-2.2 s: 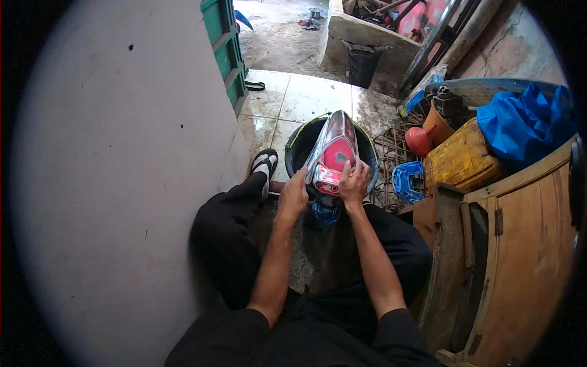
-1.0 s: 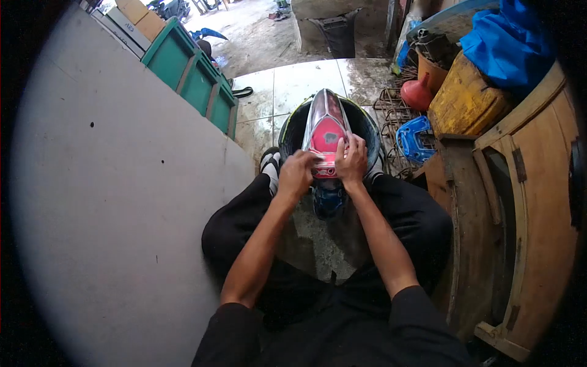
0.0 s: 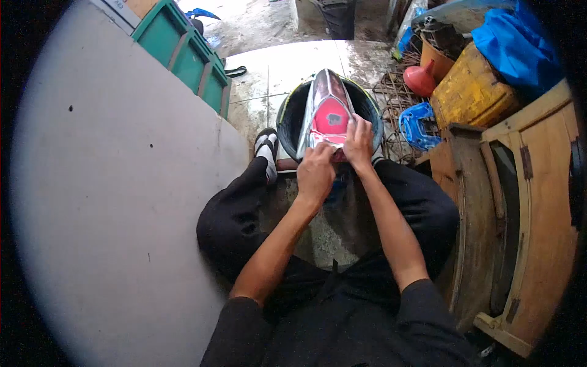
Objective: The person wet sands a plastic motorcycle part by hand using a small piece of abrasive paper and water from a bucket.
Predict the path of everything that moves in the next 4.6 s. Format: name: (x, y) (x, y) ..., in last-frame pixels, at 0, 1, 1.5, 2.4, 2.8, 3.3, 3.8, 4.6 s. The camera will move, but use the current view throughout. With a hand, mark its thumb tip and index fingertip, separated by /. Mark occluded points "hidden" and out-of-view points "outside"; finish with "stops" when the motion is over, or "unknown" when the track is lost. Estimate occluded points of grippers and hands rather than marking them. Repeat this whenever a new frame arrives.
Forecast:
small folded piece of sandpaper: (328, 146) (308, 140) (314, 135) (326, 136) (319, 129) (323, 128) stops
left hand: (326, 158)/(334, 149) (320, 153)/(315, 139) (324, 145)/(319, 133) (332, 147)/(327, 138) (319, 143)/(321, 135) (325, 142)/(332, 135) (331, 144)/(336, 138) (328, 150)/(333, 144)
right hand: (352, 121)/(355, 115) (336, 131)/(355, 110) (338, 131)/(356, 110) (342, 130)/(351, 104) (343, 130)/(352, 105) (341, 131)/(351, 106) (342, 129)/(351, 104) (327, 131)/(323, 116)

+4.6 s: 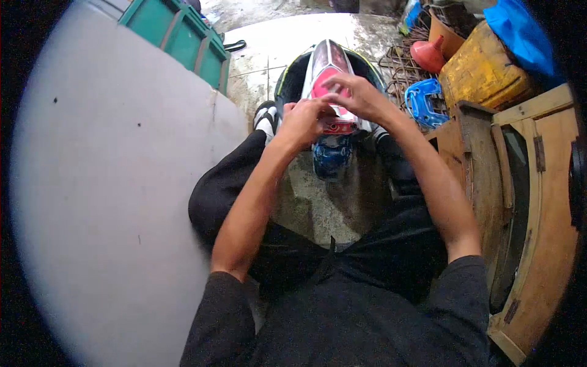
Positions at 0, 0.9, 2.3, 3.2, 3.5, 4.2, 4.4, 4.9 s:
red and silver plastic motorcycle fairing: (328, 77) (319, 84) (316, 86) (315, 86) (314, 90) (316, 85) (319, 89) (318, 90)
small folded piece of sandpaper: (326, 98) (332, 89) (313, 105) (311, 103) (330, 103) (303, 103) (334, 104) (341, 103)
left hand: (327, 122)/(333, 117) (320, 138)/(309, 107) (322, 138)/(314, 119) (320, 139)/(311, 117) (319, 139)/(311, 117) (322, 140)/(314, 121) (320, 148)/(312, 116) (320, 142)/(313, 121)
right hand: (325, 101)/(321, 86) (346, 105)/(342, 96) (324, 106)/(320, 101) (323, 108)/(318, 103) (341, 108)/(334, 101) (315, 107)/(307, 101) (344, 108)/(339, 102) (353, 109)/(345, 100)

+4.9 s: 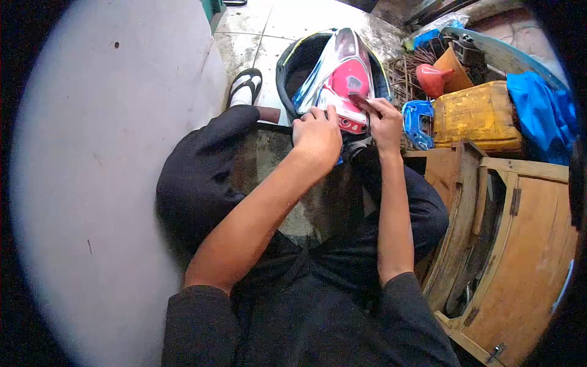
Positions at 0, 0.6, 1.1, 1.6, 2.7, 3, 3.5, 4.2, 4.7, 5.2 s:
small folded piece of sandpaper: (358, 99) (336, 91) (335, 92) (329, 90) (323, 87) (332, 90) (326, 87) stops
right hand: (368, 109)/(363, 98) (350, 101)/(341, 89) (349, 100)/(344, 90) (342, 100)/(336, 90) (338, 98)/(331, 89) (345, 100)/(338, 91) (338, 97)/(331, 89) (338, 96)/(333, 88) (339, 98)/(332, 89) (336, 94)/(330, 84)

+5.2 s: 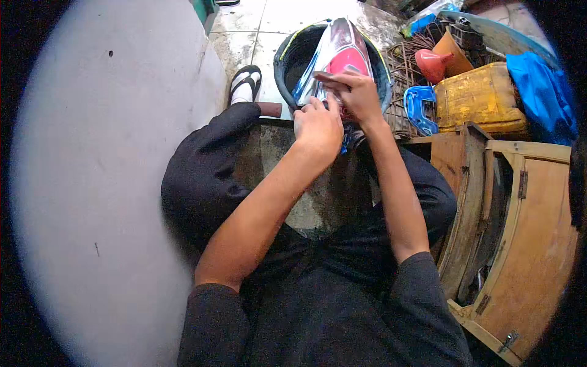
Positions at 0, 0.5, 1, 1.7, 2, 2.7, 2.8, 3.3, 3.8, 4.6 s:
small folded piece of sandpaper: (322, 76) (326, 78) (326, 78) (357, 85) (321, 76) (355, 87) (351, 86) (352, 86) (344, 82) (349, 85)
right hand: (335, 84)/(328, 74) (342, 90)/(331, 82) (342, 87)/(334, 79) (366, 94)/(361, 84) (333, 85)/(327, 77) (361, 94)/(359, 85) (357, 93)/(355, 84) (359, 92)/(355, 83) (351, 90)/(345, 80) (360, 92)/(355, 84)

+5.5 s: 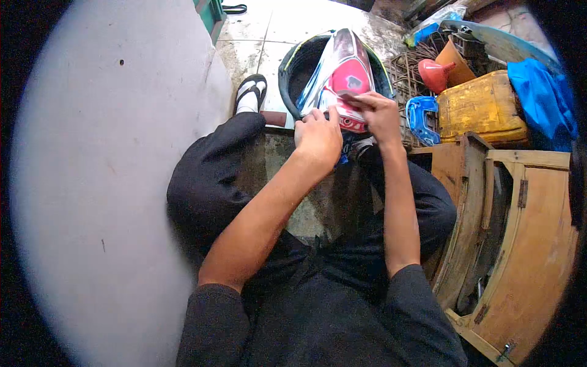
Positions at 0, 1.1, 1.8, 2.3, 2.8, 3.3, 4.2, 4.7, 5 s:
small folded piece of sandpaper: (349, 98) (361, 98) (359, 99) (358, 102) (358, 105) (357, 105) (359, 98) (360, 99) (362, 90)
right hand: (361, 108)/(354, 99) (375, 105)/(370, 100) (371, 107)/(366, 99) (369, 107)/(366, 101) (368, 113)/(365, 108) (368, 113)/(367, 105) (357, 117)/(364, 100) (354, 118)/(365, 100) (355, 106)/(368, 93)

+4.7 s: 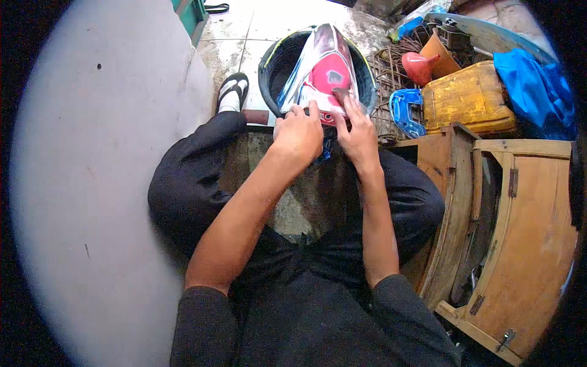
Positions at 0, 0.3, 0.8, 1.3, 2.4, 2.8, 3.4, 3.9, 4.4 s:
small folded piece of sandpaper: (340, 94) (342, 84) (338, 95) (345, 85) (346, 85) (344, 83) (342, 77) (333, 82) (332, 76)
right hand: (334, 113)/(345, 94) (335, 101)/(348, 87) (333, 110)/(343, 95) (327, 94)/(351, 90) (324, 97)/(353, 88) (329, 94)/(350, 85) (334, 93)/(348, 80) (327, 98)/(339, 82) (322, 99)/(330, 82)

